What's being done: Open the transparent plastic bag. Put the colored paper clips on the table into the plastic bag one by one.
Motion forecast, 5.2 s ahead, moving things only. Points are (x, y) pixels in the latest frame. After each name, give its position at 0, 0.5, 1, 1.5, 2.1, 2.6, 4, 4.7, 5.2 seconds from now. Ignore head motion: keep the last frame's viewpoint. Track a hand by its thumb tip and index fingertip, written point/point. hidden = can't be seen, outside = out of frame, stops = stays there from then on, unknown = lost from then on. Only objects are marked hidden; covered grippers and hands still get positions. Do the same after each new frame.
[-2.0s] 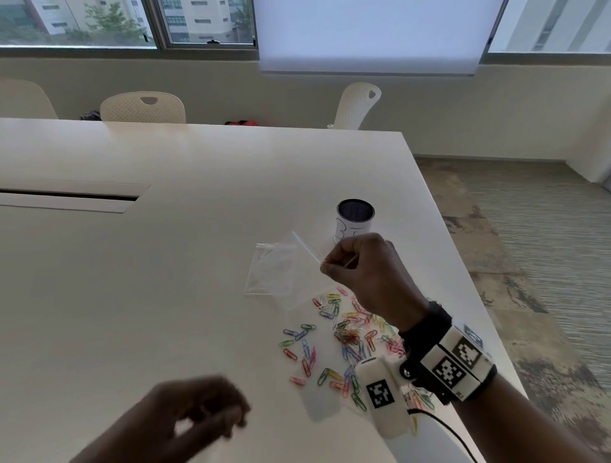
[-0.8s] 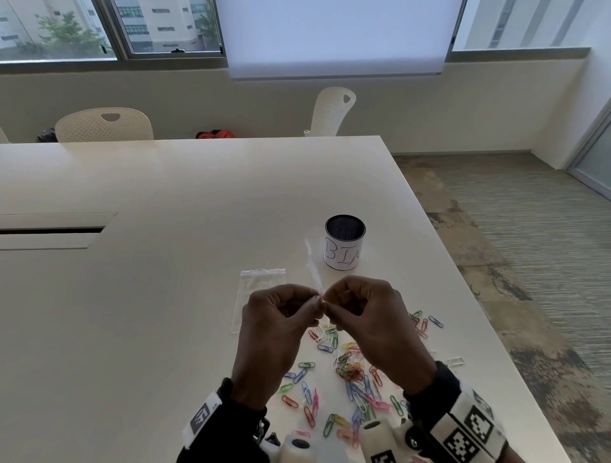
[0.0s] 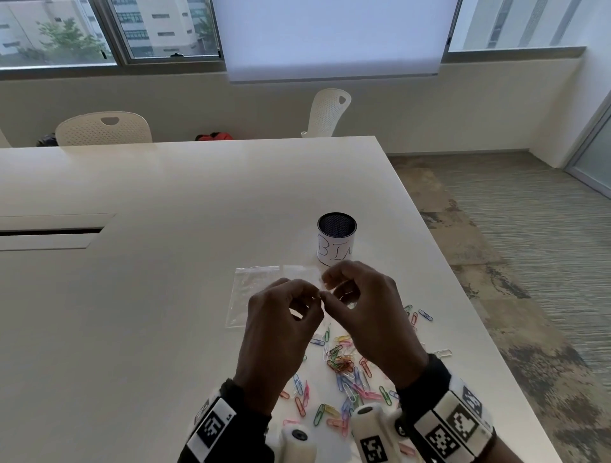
transparent plastic zip bag: (304, 276) (327, 309) (329, 294) (319, 314) (279, 323) (282, 326) (284, 326) (280, 326) (270, 325)
pink paper clip: hidden hidden hidden hidden (356, 283) hidden (308, 302) hidden hidden
left hand: (322, 301)/(324, 294) (309, 294)/(304, 302) (330, 292)/(314, 288) (339, 356)/(323, 269) (296, 352)/(282, 288) (296, 353)/(285, 294) (304, 353)/(288, 290) (298, 349)/(282, 291) (288, 349)/(271, 292)
right hand: (321, 293)/(322, 285) (344, 290)/(351, 296) (347, 296)/(358, 295) (332, 314)/(342, 311) (372, 290)/(364, 286) (353, 297)/(336, 293) (310, 307)/(314, 304) (305, 294)/(303, 286) (311, 319)/(305, 306)

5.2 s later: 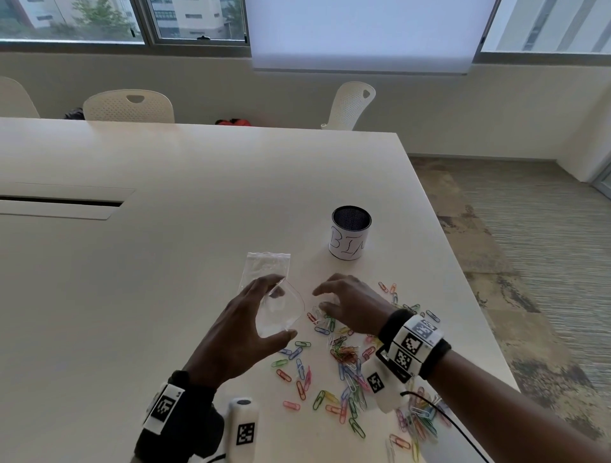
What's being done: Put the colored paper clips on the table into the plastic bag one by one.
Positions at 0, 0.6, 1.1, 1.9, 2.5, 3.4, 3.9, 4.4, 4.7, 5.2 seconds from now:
transparent plastic zip bag: (279, 309) (280, 308) (282, 308) (282, 310) (271, 306) (271, 305) (273, 304) (282, 304) (284, 305) (304, 310)
small bunch of colored paper clips: hidden (332, 317) (337, 319) (301, 285) hidden hidden hidden hidden hidden hidden
small bunch of colored paper clips: hidden hidden hidden hidden hidden (316, 356) (328, 360) (333, 353) (338, 334) (347, 301)
left hand: (294, 334)/(283, 278) (296, 332)/(284, 276) (298, 333)/(285, 276) (300, 331)/(289, 277) (288, 328)/(275, 277) (287, 327)/(274, 277) (289, 327)/(276, 276) (295, 327)/(285, 275) (298, 328)/(288, 275) (321, 334)/(309, 278)
right hand: (318, 308)/(313, 295) (328, 336)/(320, 312) (339, 315)/(336, 325) (294, 295)/(291, 287) (303, 344)/(297, 332) (300, 375)/(292, 361) (318, 371)/(311, 362) (332, 361)/(317, 346) (335, 341)/(333, 345) (346, 303)/(343, 293)

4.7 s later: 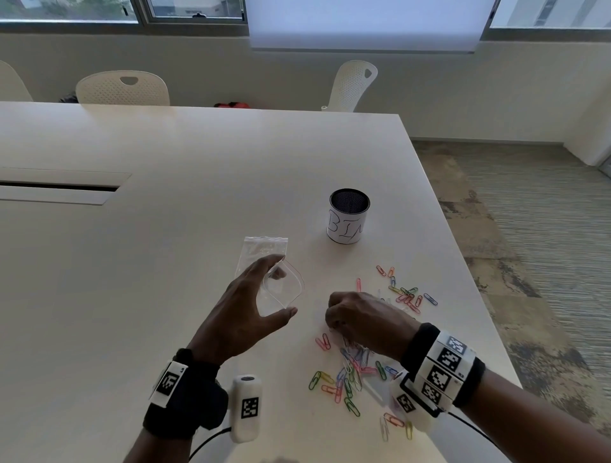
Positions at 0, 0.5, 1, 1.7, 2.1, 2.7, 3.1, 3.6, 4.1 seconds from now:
transparent plastic zip bag: (280, 287) (300, 293) (292, 296) (299, 292) (298, 291) (297, 291) (289, 294) (289, 294) (296, 291)
small bunch of colored paper clips: (334, 316) (342, 284) (302, 286) hidden hidden hidden hidden hidden hidden
small bunch of colored paper clips: hidden hidden hidden (353, 331) (349, 328) (358, 312) (303, 282) (278, 309) hidden
left hand: (294, 310)/(283, 258) (316, 316)/(305, 261) (314, 312)/(306, 262) (314, 314)/(302, 261) stops
right hand: (332, 324)/(329, 328) (341, 285)/(338, 275) (301, 286)/(294, 273) (351, 361)/(331, 302) (345, 334)/(336, 322) (354, 306)/(351, 301) (301, 278)/(300, 272) (299, 272)/(293, 267) (407, 270)/(395, 264)

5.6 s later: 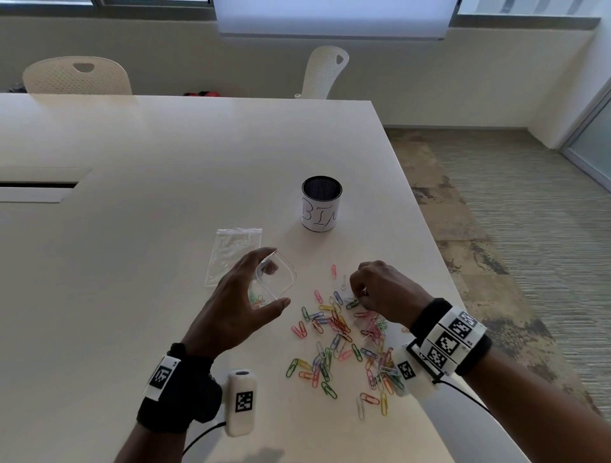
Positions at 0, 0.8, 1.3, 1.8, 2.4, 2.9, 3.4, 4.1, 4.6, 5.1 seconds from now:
small bunch of colored paper clips: hidden hidden hidden hidden (345, 304) (335, 315) (339, 305) (283, 274) hidden hidden
right hand: (362, 293)/(358, 299) (287, 253)/(289, 246) (280, 270)/(275, 263) (344, 265)/(333, 259) (343, 313)/(342, 275) (330, 315)/(324, 306) (345, 302)/(341, 300) (283, 271)/(281, 271) (323, 276)/(319, 271) (305, 331)/(301, 322)

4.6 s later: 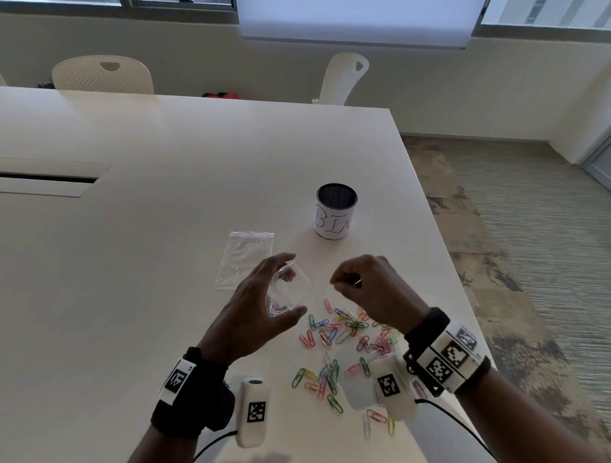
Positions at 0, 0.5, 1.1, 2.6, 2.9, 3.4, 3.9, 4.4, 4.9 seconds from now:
small bunch of colored paper clips: (327, 330) (324, 328) (342, 330) (287, 301) hidden hidden hidden hidden hidden
right hand: (335, 286)/(331, 281) (313, 341)/(310, 331) (340, 336)/(331, 322) (289, 282)/(281, 278) (330, 289)/(324, 287) (296, 391)/(291, 377) (334, 414)/(320, 386) (350, 386)/(321, 349) (350, 354)/(340, 350)

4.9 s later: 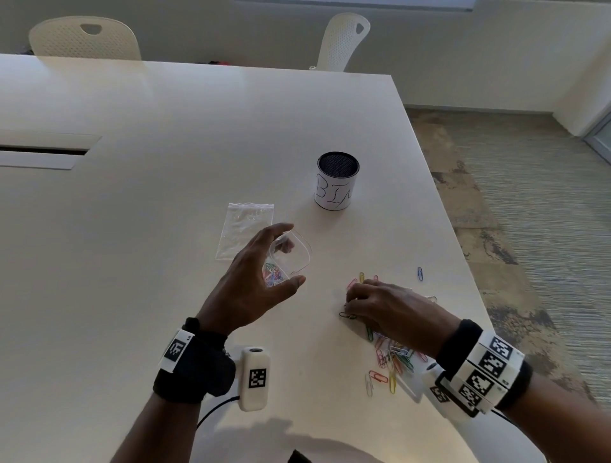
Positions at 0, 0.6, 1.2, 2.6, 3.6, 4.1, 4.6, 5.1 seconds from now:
small bunch of colored paper clips: (350, 313) (348, 273) (283, 248) hidden hidden hidden hidden hidden
small bunch of colored paper clips: hidden hidden hidden (384, 297) (377, 296) (363, 261) (301, 254) hidden
right hand: (352, 319)/(342, 316) (350, 266)/(344, 257) (288, 247)/(280, 237) (378, 312)/(378, 279) (382, 296)/(379, 293) (367, 264)/(362, 260) (303, 251)/(296, 240) (343, 242)/(336, 236)

